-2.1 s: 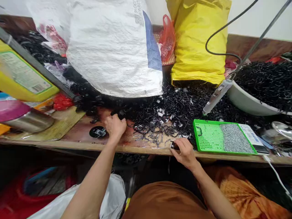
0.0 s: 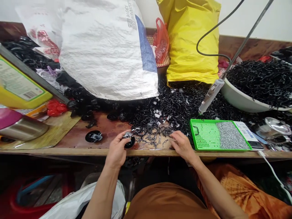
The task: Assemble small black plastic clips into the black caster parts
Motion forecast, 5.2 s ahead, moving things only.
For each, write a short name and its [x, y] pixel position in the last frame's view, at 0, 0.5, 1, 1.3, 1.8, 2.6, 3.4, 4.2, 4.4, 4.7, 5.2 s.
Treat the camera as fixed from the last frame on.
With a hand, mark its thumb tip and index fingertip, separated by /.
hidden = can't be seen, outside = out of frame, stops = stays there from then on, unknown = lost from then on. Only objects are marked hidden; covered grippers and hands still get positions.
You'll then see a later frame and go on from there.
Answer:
black round caster part: [129, 141] [136, 144] [129, 140] [125, 140] [125, 140] hidden [116, 134] stops
small black clip with white tab: [128, 136] [134, 141] [125, 137] [122, 136] [122, 137] hidden [116, 135] stops
left hand: [132, 137]/[130, 131] [137, 143]/[136, 135] [129, 137]/[126, 132] [126, 138]/[122, 133] [127, 138]/[123, 134] unknown
right hand: [172, 141]/[169, 138] [166, 124]/[163, 124] [168, 132]/[166, 133] [169, 142]/[170, 145] [169, 143]/[169, 145] [165, 127]/[164, 124] [167, 153]/[166, 154] [178, 141]/[177, 142] [177, 143]/[177, 145] [176, 143]/[175, 145] [177, 134]/[175, 136]

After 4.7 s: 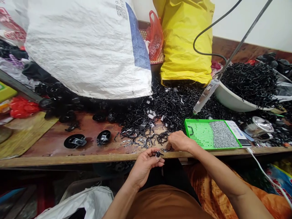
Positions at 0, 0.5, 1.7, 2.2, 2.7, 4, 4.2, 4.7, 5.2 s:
black round caster part: hidden hidden hidden hidden hidden hidden hidden [118, 115] [128, 117]
small black clip with white tab: [158, 155] [157, 150] [164, 147] [165, 148] [165, 149] [164, 150] [165, 148] [165, 147] [167, 145]
left hand: [162, 157]/[160, 151] [161, 153]/[159, 146] [167, 150]/[166, 143] [167, 151]/[166, 144] [167, 152]/[166, 146] [167, 154]/[165, 149] [165, 148]/[163, 142] [122, 111]/[120, 108] [132, 117]/[130, 114]
right hand: [171, 145]/[170, 146] [172, 135]/[170, 137] [171, 148]/[166, 144] [171, 149]/[167, 144] [171, 150]/[165, 146] [167, 157]/[163, 148] [167, 152]/[165, 145] [165, 151]/[164, 144] [166, 149]/[165, 142]

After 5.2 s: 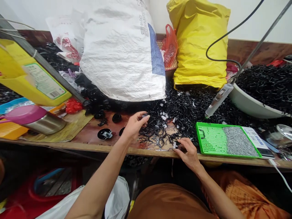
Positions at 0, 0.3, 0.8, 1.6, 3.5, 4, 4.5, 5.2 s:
black round caster part: [144, 116] [168, 147] [173, 152] [168, 153] [129, 137] stops
small black clip with white tab: [178, 145] [175, 147] [175, 153] [171, 153] [129, 138] stops
small black clip with white tab: hidden hidden hidden hidden hidden hidden [169, 124] [168, 132]
left hand: [148, 117]/[147, 114] [168, 138]/[171, 142] [173, 149]/[175, 147] [170, 152]/[172, 147] [131, 116]/[133, 111] [153, 110]/[155, 109] [154, 114]/[156, 111] [170, 136]/[169, 129]
right hand: [177, 148]/[177, 141] [174, 152]/[175, 143] [174, 157]/[174, 149] [174, 158]/[172, 148] [177, 150]/[173, 150] [177, 150]/[174, 150] [170, 128]/[167, 127] [171, 136]/[169, 132]

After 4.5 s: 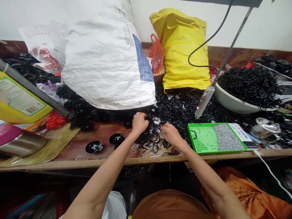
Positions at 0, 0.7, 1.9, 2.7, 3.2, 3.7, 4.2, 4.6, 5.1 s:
small black clip with white tab: [161, 128] [161, 137] [164, 154] stops
left hand: [146, 121]/[148, 117] [163, 140]/[161, 133] [166, 155]/[164, 150] stops
right hand: [163, 132]/[160, 132] [164, 141]/[161, 137] [176, 127]/[176, 128] [171, 129]/[171, 130] [176, 120]/[178, 118] [169, 128]/[167, 128] [171, 137]/[171, 139] [180, 144]/[181, 146] [181, 138]/[182, 141]

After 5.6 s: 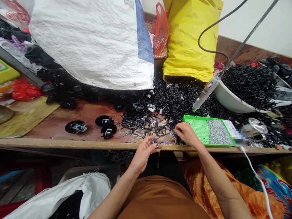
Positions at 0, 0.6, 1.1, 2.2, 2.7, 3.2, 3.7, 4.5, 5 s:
black round caster part: [140, 106] [140, 106] [140, 106] [140, 106] [140, 106] [140, 106] [140, 106] [142, 109] [160, 140]
small black clip with white tab: [156, 142] [161, 141] [160, 141] [162, 144] [160, 144] [163, 143] [163, 143] [163, 144] [165, 140]
left hand: [158, 143]/[155, 137] [162, 144]/[160, 137] [161, 144]/[160, 138] [163, 149]/[165, 143] [163, 147]/[162, 142] [166, 145]/[166, 141] [151, 123]/[146, 116] [144, 115]/[143, 104] [164, 147]/[165, 133]
right hand: [175, 130]/[176, 133] [166, 137]/[168, 142] [166, 143]/[162, 144] [165, 146]/[165, 142] [163, 151]/[160, 143] [165, 148]/[162, 142] [163, 146]/[162, 141] [163, 147]/[163, 141] [165, 144]/[166, 136]

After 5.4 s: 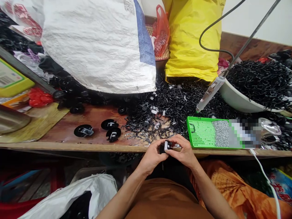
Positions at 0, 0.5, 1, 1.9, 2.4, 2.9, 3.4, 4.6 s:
black round caster part: [163, 148] [164, 149] [165, 149] [130, 120] [99, 115] [99, 117] stops
black round caster part: [123, 110] [123, 110] [123, 110] [123, 110] [123, 110] [123, 110] [122, 109] [156, 125]
small black clip with white tab: [167, 146] [168, 148] [166, 149] hidden hidden hidden [97, 119] [97, 119]
left hand: [170, 155]/[171, 141] [172, 159]/[171, 142] [170, 152]/[170, 143] [136, 121]/[134, 115] [102, 115]/[99, 112] [105, 112]/[100, 107] [135, 113]/[134, 106] [158, 129]/[159, 128]
right hand: [168, 150]/[167, 144] [169, 153]/[169, 147] [171, 151]/[166, 146] [168, 148]/[167, 145] [167, 149]/[165, 145] [167, 149]/[164, 145] [167, 149]/[165, 146] [183, 138]/[180, 136]

